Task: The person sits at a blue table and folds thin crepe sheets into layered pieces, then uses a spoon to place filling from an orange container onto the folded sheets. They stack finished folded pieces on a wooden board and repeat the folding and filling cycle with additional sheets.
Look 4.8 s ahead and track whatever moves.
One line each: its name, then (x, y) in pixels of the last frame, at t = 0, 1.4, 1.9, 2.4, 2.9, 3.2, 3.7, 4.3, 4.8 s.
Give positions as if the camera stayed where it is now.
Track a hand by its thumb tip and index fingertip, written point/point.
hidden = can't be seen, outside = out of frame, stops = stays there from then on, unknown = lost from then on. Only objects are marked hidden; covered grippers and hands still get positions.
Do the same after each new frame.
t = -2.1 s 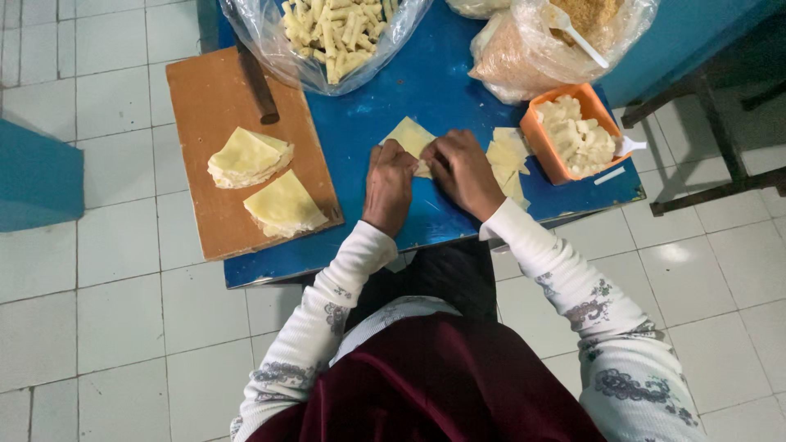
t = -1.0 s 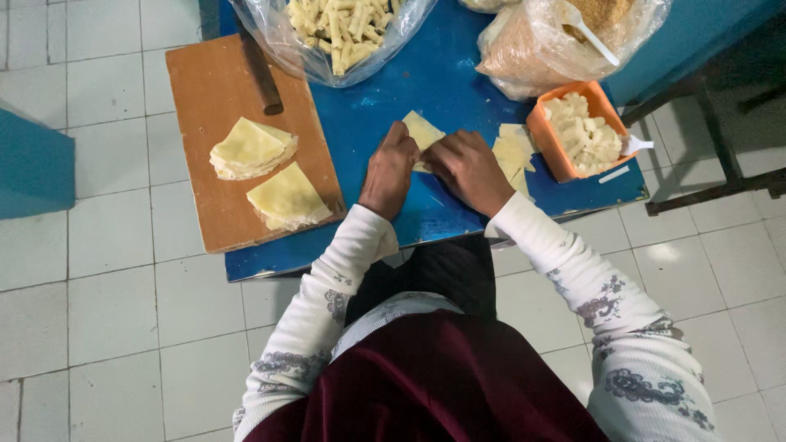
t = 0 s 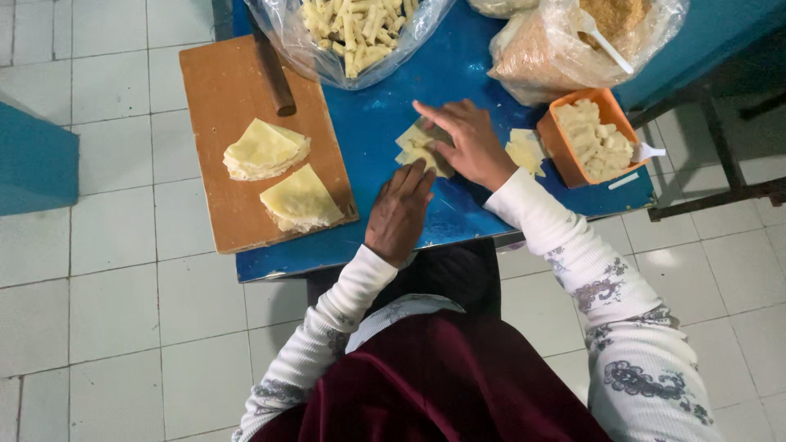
white plastic spoon: (602, 41) (619, 42) (532, 112) (451, 162) (515, 123) (612, 22) (602, 36) stops
left hand: (430, 198)/(433, 171) (410, 158)/(409, 156) (410, 163)/(403, 147) (416, 159)/(405, 139) (425, 158)/(413, 136) (428, 173)/(420, 141) (417, 161)/(420, 144) (431, 167)/(425, 147) (430, 152)/(433, 145)
right hand: (431, 145)/(407, 100) (638, 60)/(638, 45) (567, 135)/(561, 129) (486, 173)/(484, 167) (551, 146)/(553, 144) (643, 43)/(649, 16) (452, 159)/(458, 150) (454, 164)/(446, 152) (436, 143)/(441, 138)

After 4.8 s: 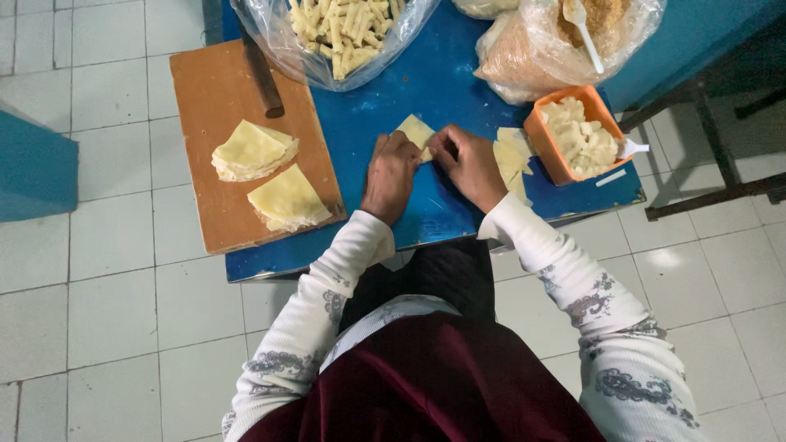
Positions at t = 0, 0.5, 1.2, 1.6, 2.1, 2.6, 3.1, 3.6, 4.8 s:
white plastic spoon: (585, 34) (585, 34) (585, 34) (585, 34) (585, 34) (585, 34) (585, 34) hidden (598, 44)
left hand: (421, 152)/(424, 146) (426, 157)/(422, 150) (421, 138)/(420, 137) (419, 133)/(416, 132) (419, 138)/(415, 139) (404, 162)/(407, 143) (396, 180)/(410, 150) (402, 170)/(401, 148) (399, 153)/(394, 139)
right hand: (426, 144)/(431, 139) (434, 162)/(423, 152) (417, 155)/(422, 146) (441, 156)/(421, 138) (418, 150)/(419, 140) (423, 146)/(411, 127) (406, 124)/(389, 81) (603, 10)/(601, 11) (620, 67)/(615, 53)

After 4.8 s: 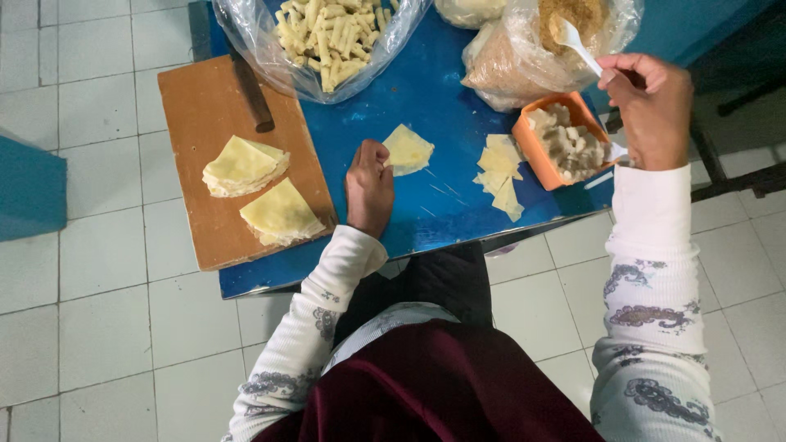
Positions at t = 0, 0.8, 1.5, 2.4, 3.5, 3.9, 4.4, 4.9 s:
white plastic spoon: (581, 50) (427, 156) (606, 30) (574, 59) stops
left hand: (390, 162)/(384, 148) (396, 155)/(387, 137) (406, 172)/(398, 139) (407, 174)/(408, 148) (404, 135)/(406, 137) (405, 156)/(410, 143) (407, 145)/(407, 143) (409, 140)/(404, 140)
right hand: (603, 71)/(597, 58) (465, 162)/(453, 155) (630, 71)/(622, 60) (427, 161)/(415, 153) (412, 144)/(402, 137) (405, 156)/(403, 146) (410, 158)/(404, 147) (405, 157)/(411, 148)

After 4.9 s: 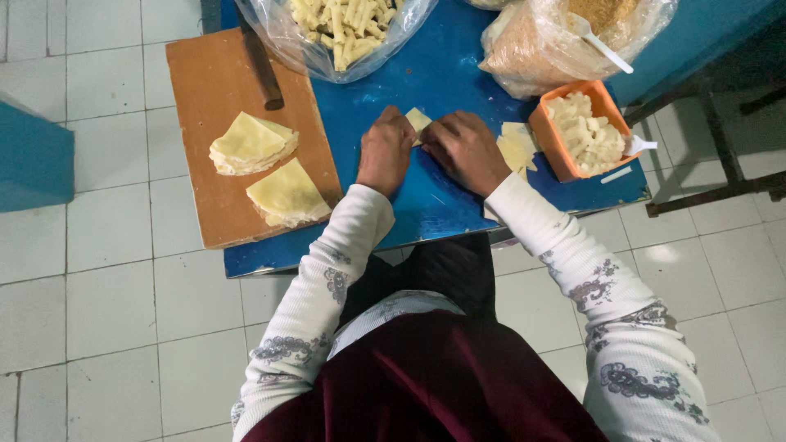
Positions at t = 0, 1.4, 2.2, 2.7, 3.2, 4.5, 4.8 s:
right hand: (417, 143)/(423, 133) (408, 132)/(412, 129) (430, 135)/(418, 121) (414, 136)/(418, 116) (425, 132)/(437, 102) (435, 136)/(431, 117) (413, 139)/(416, 133)

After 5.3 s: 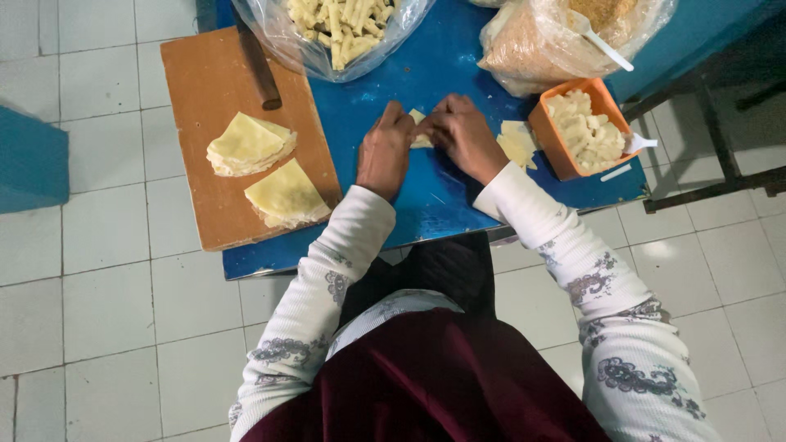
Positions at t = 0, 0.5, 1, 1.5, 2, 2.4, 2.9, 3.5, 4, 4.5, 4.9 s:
white plastic spoon: (601, 43) (601, 43) (601, 43) (601, 43) (601, 44) (602, 45) (615, 29) (448, 160) (436, 174) (470, 156) (591, 15)
thin yellow crepe sheet: hidden hidden hidden (418, 133) (418, 133) (430, 131) (427, 173) stops
left hand: (414, 121)/(413, 123) (407, 117)/(409, 117) (402, 168)/(409, 145) (404, 170)/(413, 146) (406, 128)/(389, 110) (417, 106)/(410, 105) (403, 171)/(396, 166) (396, 179)/(389, 162) (391, 177)/(378, 148) (400, 178)/(390, 147) (392, 177)/(382, 147)
right hand: (424, 126)/(413, 120) (420, 136)/(415, 131) (427, 135)/(412, 112) (407, 110)/(388, 72) unknown

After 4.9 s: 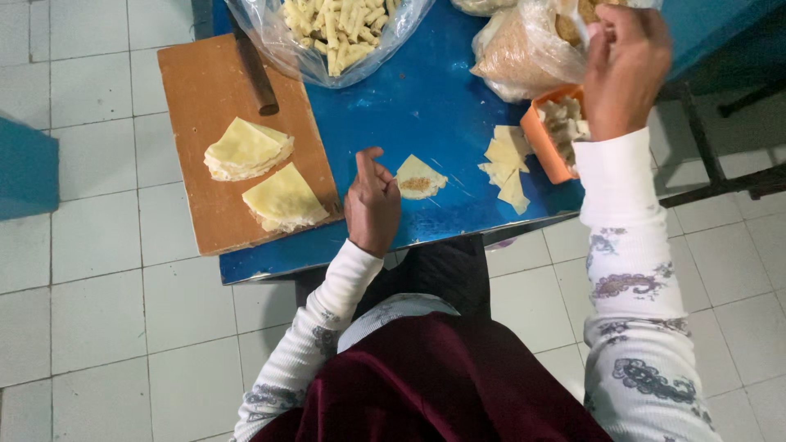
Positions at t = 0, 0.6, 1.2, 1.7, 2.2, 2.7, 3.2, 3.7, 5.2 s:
white plastic spoon: (578, 23) (581, 52) stops
left hand: (387, 181)/(377, 151) (388, 180)/(381, 150) (405, 183)/(403, 153) (421, 207)/(415, 174) (407, 176)/(410, 173) (413, 189)/(407, 182) (411, 173)/(405, 172) (410, 176)/(407, 168) (284, 191)/(266, 184)
right hand: (606, 38)/(607, 23) (449, 178)/(453, 174) (444, 190)/(436, 174) (437, 193)/(434, 183) (427, 174)/(427, 169) (424, 189)/(421, 179) (420, 177)/(421, 169) (427, 181)/(418, 166) (305, 199)/(309, 185)

